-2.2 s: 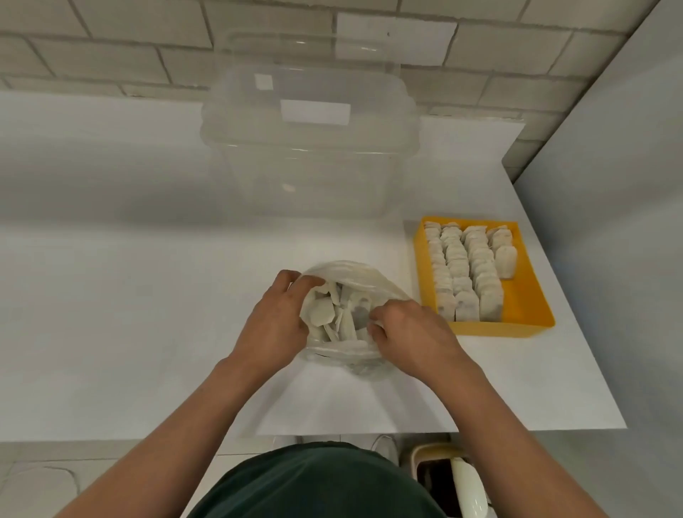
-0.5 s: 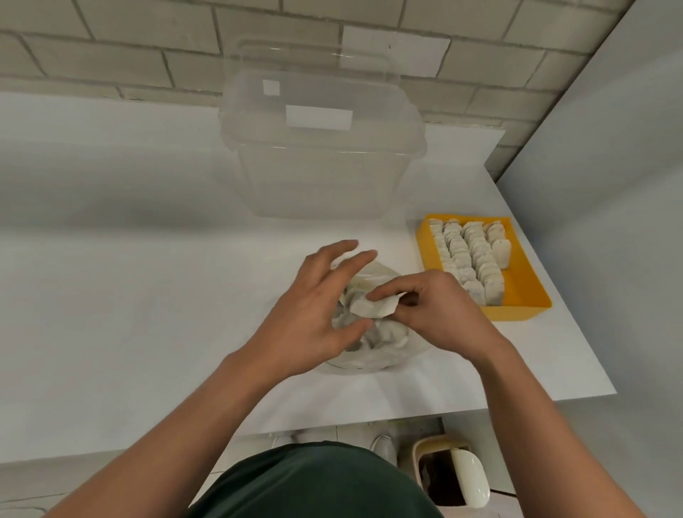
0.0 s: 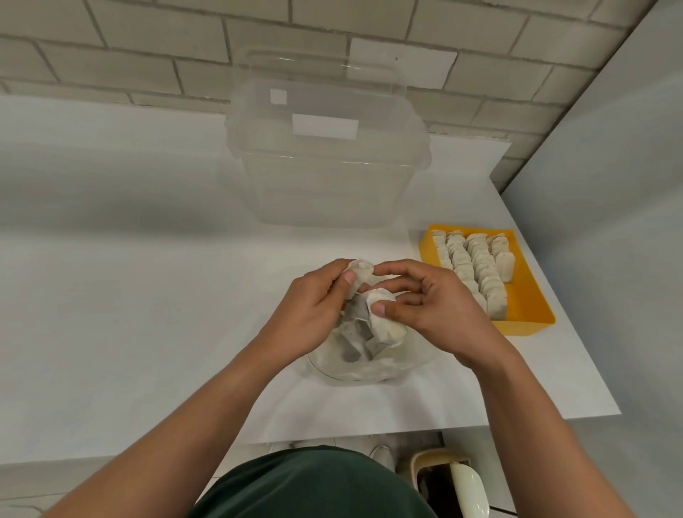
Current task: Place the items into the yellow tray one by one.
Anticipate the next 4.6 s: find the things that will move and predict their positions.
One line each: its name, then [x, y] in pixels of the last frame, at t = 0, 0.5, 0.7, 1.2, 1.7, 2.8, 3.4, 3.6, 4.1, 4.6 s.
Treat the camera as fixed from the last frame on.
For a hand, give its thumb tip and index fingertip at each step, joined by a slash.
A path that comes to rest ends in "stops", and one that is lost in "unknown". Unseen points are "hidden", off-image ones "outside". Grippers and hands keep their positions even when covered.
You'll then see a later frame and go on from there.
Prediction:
white tea bag: [385, 318] [385, 293] [375, 299] [417, 294] [523, 256] [518, 263] [526, 268] [529, 270] [536, 275] hidden
white tea bag: [357, 280] [355, 275] [347, 278] [378, 281] [418, 263] [451, 270] [471, 273] [477, 270] [529, 253] [512, 280]
white tea bag: hidden hidden hidden [400, 313] [439, 291] [469, 295] [477, 301] [484, 301] [487, 297] [483, 295]
left hand: [349, 271]/[368, 271] [348, 293]/[374, 279] [359, 281]/[379, 278] [386, 280]/[401, 270] [432, 268]/[437, 264] [465, 271]/[468, 268] [478, 271]/[483, 275] [481, 294]/[487, 278] [481, 298]/[486, 279] [479, 296]/[481, 277]
right hand: [376, 307]/[373, 272] [383, 280]/[391, 250] [372, 287]/[378, 271] [427, 271]/[431, 268] [542, 239]/[541, 236] [514, 253]/[512, 250] [505, 283]/[489, 278] [507, 281]/[498, 271] [550, 251]/[542, 246] [522, 273]/[514, 271]

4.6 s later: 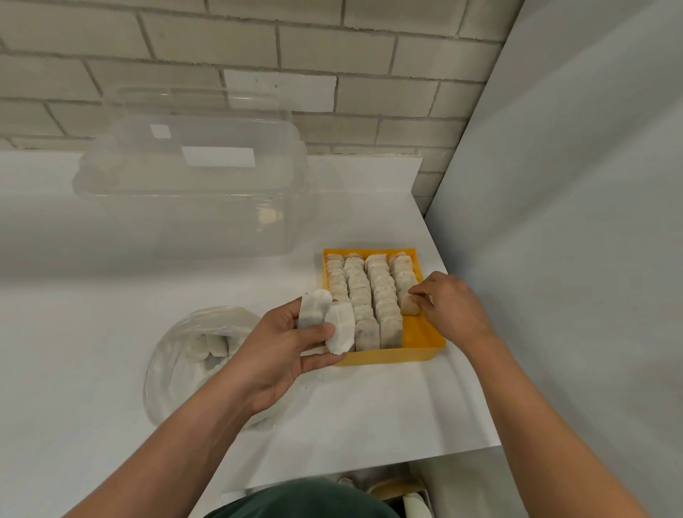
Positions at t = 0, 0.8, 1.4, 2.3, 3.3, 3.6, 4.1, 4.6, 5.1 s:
white tea bag: [340, 327] [333, 323] [333, 315] [401, 285] [411, 301] [409, 302] hidden hidden hidden
white tea bag: [314, 310] [305, 308] [306, 300] [315, 308] [317, 302] [319, 302] [349, 315] [408, 294] [410, 310]
left hand: [333, 329]/[339, 308] [325, 325]/[331, 309] [327, 312]/[335, 296] [322, 325]/[328, 312] [323, 321]/[327, 312] [324, 321]/[330, 311] [353, 326]/[355, 311] [356, 350]/[362, 337] [355, 342]/[359, 349]
right hand: [416, 294]/[412, 292] [407, 305]/[415, 294] [345, 337]/[333, 322] [414, 281]/[412, 273] [416, 307]/[420, 303] [410, 301]/[414, 293] [366, 304]/[358, 298] [419, 282]/[415, 279] [419, 296]/[416, 295]

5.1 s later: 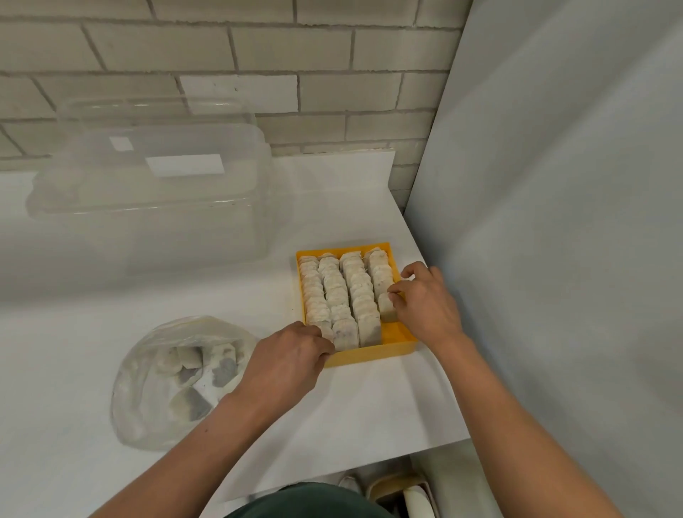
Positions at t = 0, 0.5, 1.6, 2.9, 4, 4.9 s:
clear plastic bag: [186, 381] [186, 381] [186, 381] [209, 365] [197, 364] [183, 363]
white tea bag: hidden hidden hidden hidden [190, 356] [170, 353]
left hand: [329, 344]/[334, 349] [327, 356]/[334, 358] [182, 369]/[178, 358] [170, 385]/[185, 330] [142, 357]/[180, 319] [152, 343]/[173, 322]
right hand: [395, 291]/[393, 290] [395, 302]/[395, 298] [235, 369]/[226, 355] [214, 365]/[213, 340] [201, 349]/[193, 347] [160, 327]/[177, 304]

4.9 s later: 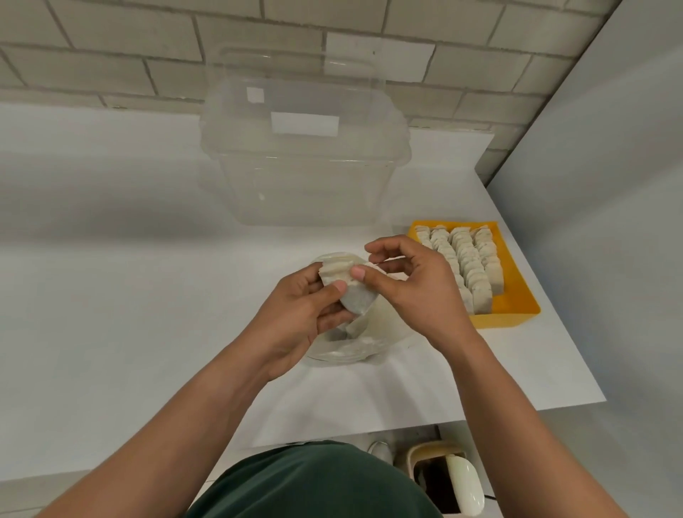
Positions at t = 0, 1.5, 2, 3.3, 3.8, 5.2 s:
white tea bag: [360, 294] [501, 289] [497, 286] hidden hidden hidden
white tea bag: hidden [459, 268] [448, 267] [477, 270] [512, 279] [498, 286]
white tea bag: [335, 273] [453, 280] [443, 281] [470, 283] [463, 280] [454, 293]
left hand: [344, 283]/[357, 266] [452, 282]/[456, 278] [444, 284]/[445, 276] [466, 285]/[476, 279] [458, 282]/[462, 273] [447, 302]/[456, 291]
right hand: [357, 268]/[367, 250] [508, 275]/[502, 273] [497, 289]/[502, 288] [497, 295]/[490, 287] [535, 270]/[530, 265] [500, 290]/[501, 287]

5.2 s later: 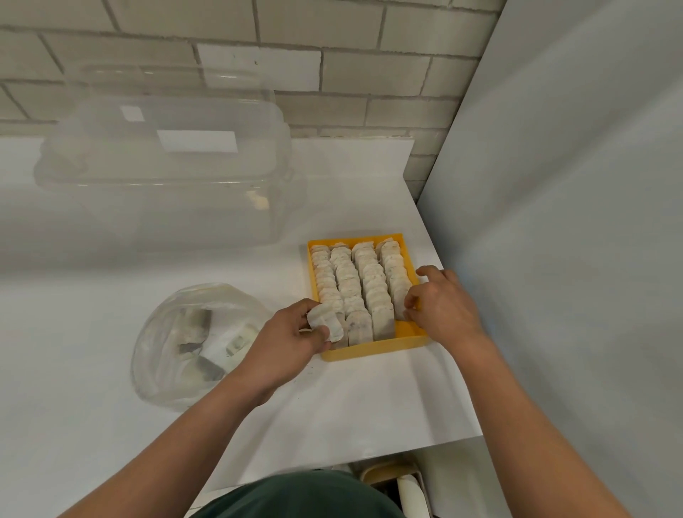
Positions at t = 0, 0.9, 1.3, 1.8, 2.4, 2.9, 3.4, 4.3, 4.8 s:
clear plastic bag: [201, 345] [201, 345] [201, 345] [201, 345] [201, 345] [201, 345] [201, 345] [224, 346] [233, 353]
white tea bag: [326, 323] [339, 313] [351, 322] [409, 320] [407, 309] [402, 303] stops
left hand: [324, 332]/[334, 318] [337, 321]/[340, 308] [336, 305]/[329, 291] [332, 347]/[338, 345] [332, 341]/[339, 345] [335, 345]/[343, 339] [179, 350]/[179, 331] [213, 388]/[229, 369] [215, 383]/[215, 368]
right hand: [405, 309]/[408, 305] [363, 324]/[359, 312] [368, 318]/[365, 315] [413, 306]/[411, 305] [413, 318]/[414, 318] [404, 309]/[409, 309] [234, 354]/[232, 348] [227, 399]/[232, 366] [288, 396]/[281, 389]

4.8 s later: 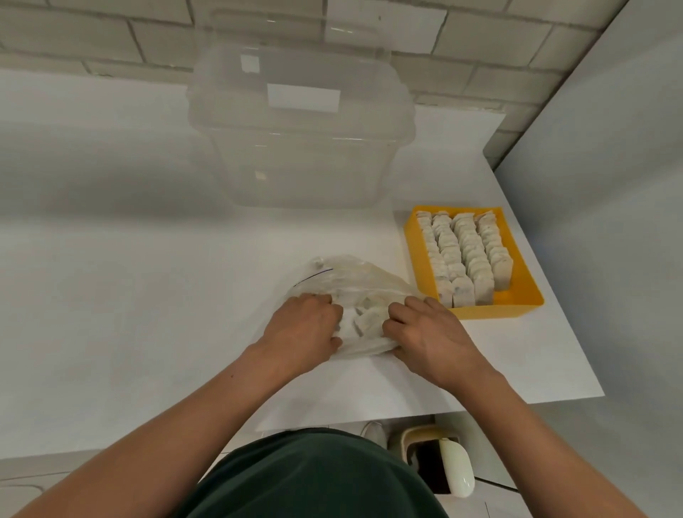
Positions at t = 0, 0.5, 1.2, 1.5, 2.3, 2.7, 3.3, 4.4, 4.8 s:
white tea bag: hidden hidden hidden hidden [343, 297] [354, 268] [407, 263] [522, 269] [506, 284]
small bunch of white tea bags: hidden hidden hidden [367, 303] [315, 307] [319, 290] [374, 284] [440, 266] [449, 268]
left hand: [340, 331]/[334, 318] [377, 324]/[358, 310] [370, 312]/[363, 308] [361, 308]/[361, 291] [325, 312]/[337, 285] [329, 292]/[340, 276] [383, 285]/[394, 270] [448, 261]/[452, 256] [455, 270]/[458, 258]
right hand: [402, 349]/[400, 341] [398, 345]/[405, 328] [381, 346]/[380, 318] [385, 323]/[380, 309] [348, 293]/[348, 287] [365, 265]/[363, 262] [410, 258]/[414, 250] [534, 256]/[531, 256] [511, 273]/[509, 269]

